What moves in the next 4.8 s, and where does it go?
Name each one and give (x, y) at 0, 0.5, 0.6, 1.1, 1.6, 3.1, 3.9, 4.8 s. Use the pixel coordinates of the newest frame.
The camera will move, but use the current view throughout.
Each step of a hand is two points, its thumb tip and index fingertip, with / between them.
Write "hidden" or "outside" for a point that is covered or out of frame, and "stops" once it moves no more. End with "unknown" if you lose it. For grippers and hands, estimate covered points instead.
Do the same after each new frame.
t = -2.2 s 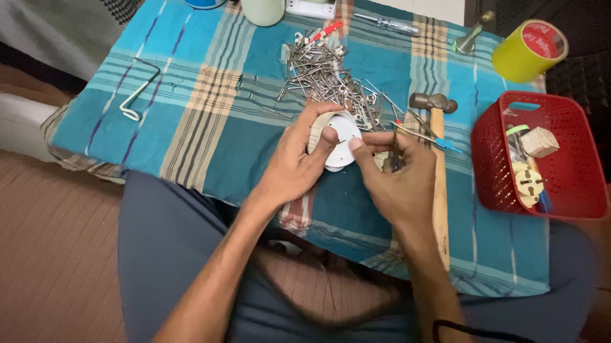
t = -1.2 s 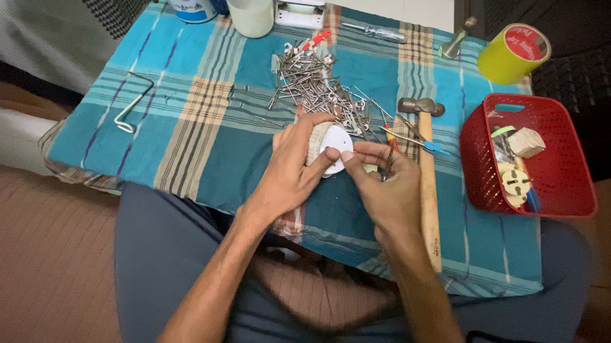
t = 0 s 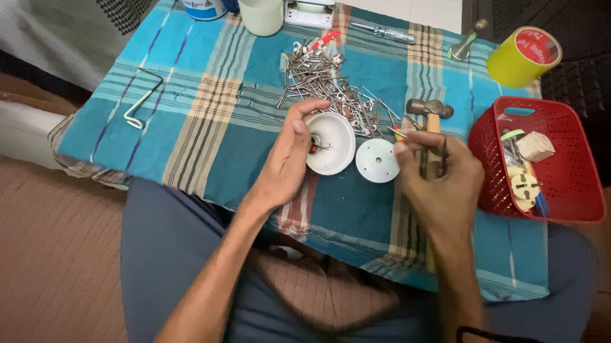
cream LED bulb housing: (329, 144) (339, 150) (339, 151) (334, 149) (378, 156) (380, 157) (379, 146) (391, 146)
small screwdriver with translucent blue handle: (444, 162) (371, 181) (369, 181) (390, 184) hidden hidden (387, 209) (379, 214)
left hand: (300, 121)/(327, 103) (319, 130)/(343, 114) (320, 129)/(345, 114) (313, 123)/(333, 108) (338, 145)/(346, 121) (318, 151)/(325, 138) (329, 147)/(310, 143) (335, 143)/(312, 123)
right hand: (395, 151)/(406, 136) (342, 155)/(347, 152) (342, 154)/(349, 152) (345, 157)/(360, 138) (375, 156)/(375, 143) (376, 156)/(368, 147) (384, 153)/(369, 155) (390, 150)/(365, 151)

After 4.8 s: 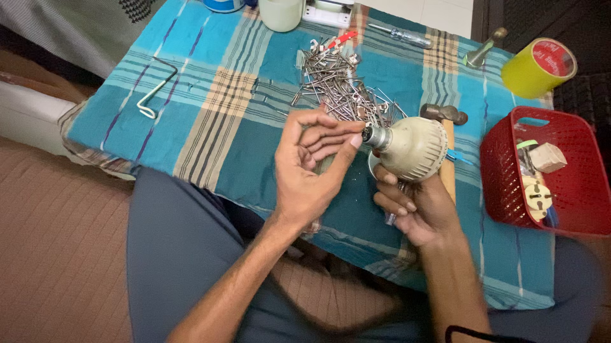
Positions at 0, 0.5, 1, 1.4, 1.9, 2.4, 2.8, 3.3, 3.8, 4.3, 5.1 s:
cream LED bulb housing: (411, 148) (412, 149) (408, 149) (384, 149) (387, 167) (387, 169) (376, 162) (354, 155) (359, 154) (366, 156) (364, 153)
small screwdriver with translucent blue handle: (391, 215) (392, 218) (396, 221) (387, 208) hidden hidden hidden hidden (366, 168) hidden hidden
left hand: (355, 142)/(334, 120) (363, 149)/(342, 123) (362, 153)/(347, 129) (365, 148)/(360, 118) (366, 158)/(360, 131) (367, 158)/(362, 134) (352, 141)/(360, 124) (331, 131)/(360, 134) (339, 134)/(354, 121) (347, 132)/(357, 119) (347, 127)/(364, 115)
right hand: (406, 152)/(381, 151) (408, 153)/(382, 153) (407, 156)/(383, 162) (385, 170)/(367, 170) (385, 162)/(382, 151) (381, 166)/(380, 153) (363, 170)/(370, 152) (347, 163)/(356, 159) (344, 163)/(356, 153) (343, 156)/(355, 138) (349, 152)/(360, 136)

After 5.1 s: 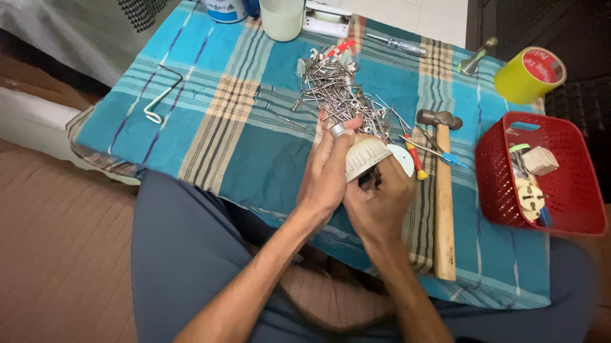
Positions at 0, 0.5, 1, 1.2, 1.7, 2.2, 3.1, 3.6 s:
cream LED bulb housing: (364, 156) (363, 157) (363, 155) (367, 159) (368, 162) (359, 153) (354, 142) (360, 145)
small screwdriver with translucent blue handle: hidden hidden (393, 169) (382, 189) (361, 216) (388, 172) hidden hidden
left hand: (347, 131)/(363, 119) (346, 136)/(362, 124) (343, 132)/(362, 121) (350, 133)/(365, 121) (352, 142)/(368, 121) (339, 125)/(360, 119) stops
right hand: (349, 155)/(360, 139) (348, 159)/(356, 152) (360, 161)/(358, 162) (363, 160)/(358, 156) (367, 161)/(364, 158) (346, 158)/(349, 149) (352, 146)/(360, 131) (353, 153)/(363, 147)

